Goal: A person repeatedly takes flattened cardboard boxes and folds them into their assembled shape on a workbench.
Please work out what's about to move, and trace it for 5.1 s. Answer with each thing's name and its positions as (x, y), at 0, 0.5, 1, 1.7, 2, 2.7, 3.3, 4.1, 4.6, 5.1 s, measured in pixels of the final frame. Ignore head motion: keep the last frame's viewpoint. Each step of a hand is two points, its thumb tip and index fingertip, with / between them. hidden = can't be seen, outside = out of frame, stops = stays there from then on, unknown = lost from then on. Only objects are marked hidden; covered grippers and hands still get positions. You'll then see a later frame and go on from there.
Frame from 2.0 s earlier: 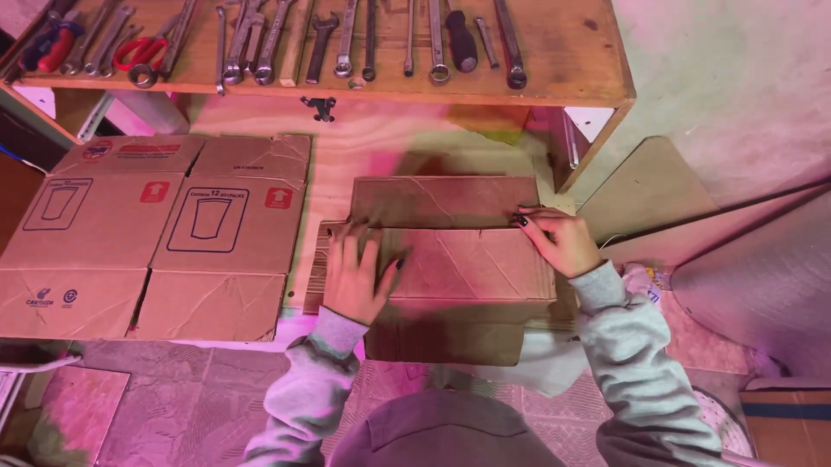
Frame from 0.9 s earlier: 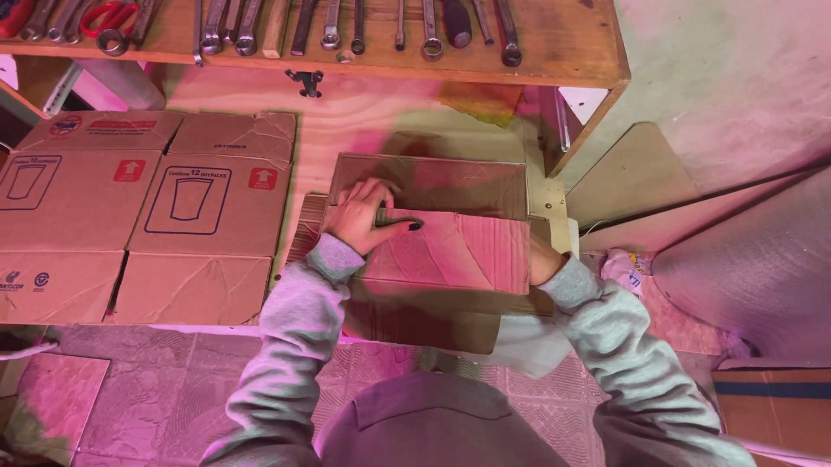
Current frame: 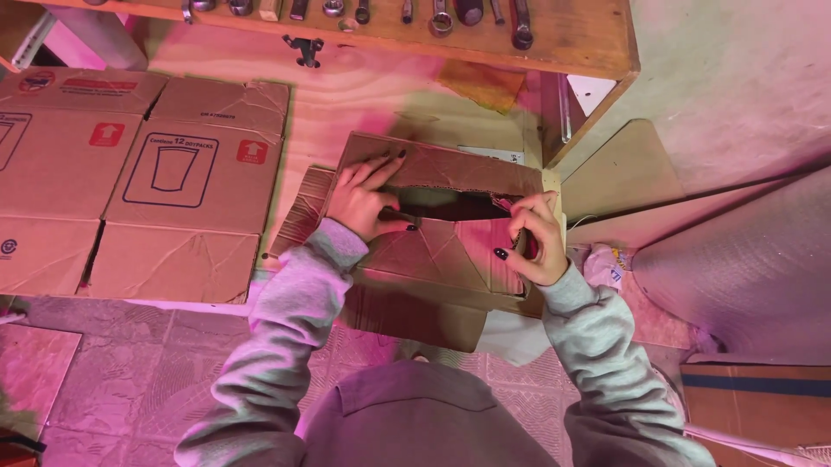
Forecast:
brown cardboard box: (431, 240) (429, 241) (425, 241) (419, 237) (413, 237) (420, 226) (409, 235) (429, 231) (458, 231) (448, 211)
left hand: (406, 223)/(395, 202) (406, 227)/(397, 182) (409, 217)/(389, 194) (403, 200)/(384, 175) (385, 200)/(332, 174) (362, 166)/(354, 156) (393, 187)/(384, 156) (287, 253)/(304, 233) (237, 227)/(295, 200) (317, 215)/(304, 175)
right hand: (498, 254)/(512, 238) (497, 266)/(487, 233) (466, 304)/(458, 258) (399, 173)/(374, 142) (385, 158)/(360, 143) (421, 156)/(395, 146) (433, 172)/(421, 163) (538, 300)/(520, 285) (652, 264)/(613, 240) (592, 241)/(599, 206)

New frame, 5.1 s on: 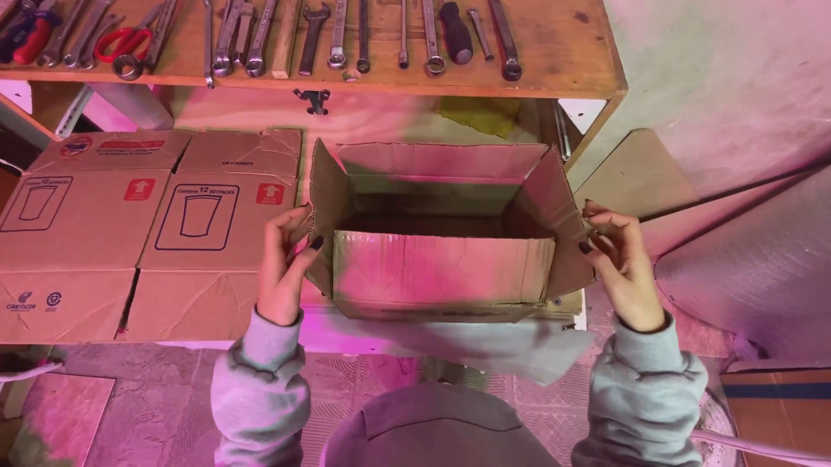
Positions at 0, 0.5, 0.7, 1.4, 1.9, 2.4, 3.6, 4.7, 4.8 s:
brown cardboard box: (444, 233) (450, 229) (450, 226) (441, 238) (442, 245) (446, 251) (437, 239) (416, 233) (413, 234)
left hand: (321, 248)/(307, 212) (367, 272)/(347, 225) (379, 272)/(364, 227) (380, 330)/(386, 302) (368, 339)/(388, 322) (366, 352)/(392, 321) (374, 233)/(339, 187) (427, 241)/(434, 213) (434, 251)/(438, 218)
right hand: (588, 252)/(591, 217) (529, 174)/(511, 163) (511, 159)/(494, 147) (464, 164)/(455, 157) (454, 174)/(458, 181) (452, 206)/(458, 196) (513, 272)/(533, 244) (498, 273)/(509, 244) (502, 272)/(510, 245)

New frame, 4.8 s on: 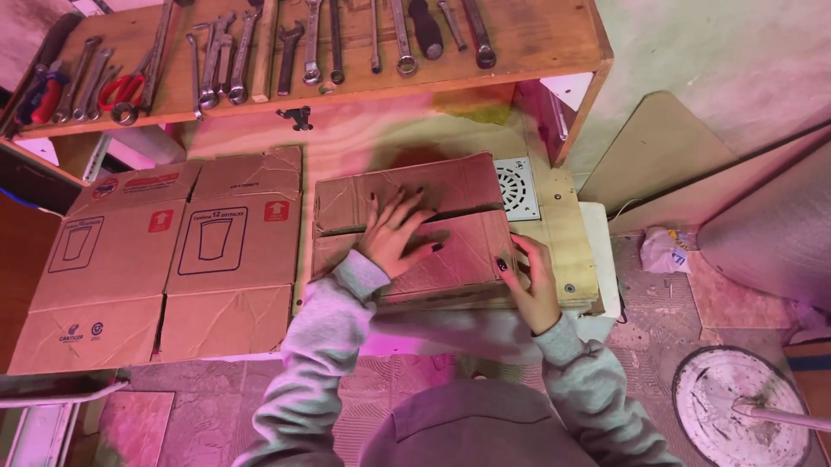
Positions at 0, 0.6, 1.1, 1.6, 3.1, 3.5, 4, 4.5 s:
brown cardboard box: (410, 233) (405, 235) (414, 234) (416, 233) (419, 234) (431, 240) (432, 238) (437, 242)
left hand: (435, 249)/(434, 215) (447, 251)/(425, 224) (450, 249)/(431, 227) (442, 243)/(427, 226) (333, 197)/(328, 205) (377, 198)/(333, 185) (344, 207)/(318, 198) (358, 230)/(339, 227)
right hand: (504, 263)/(511, 234) (488, 257)/(474, 248) (484, 249)/(478, 247) (456, 278)/(455, 260) (373, 172)/(351, 171) (393, 226)/(392, 215) (520, 205)/(518, 179) (511, 205)/(521, 198)

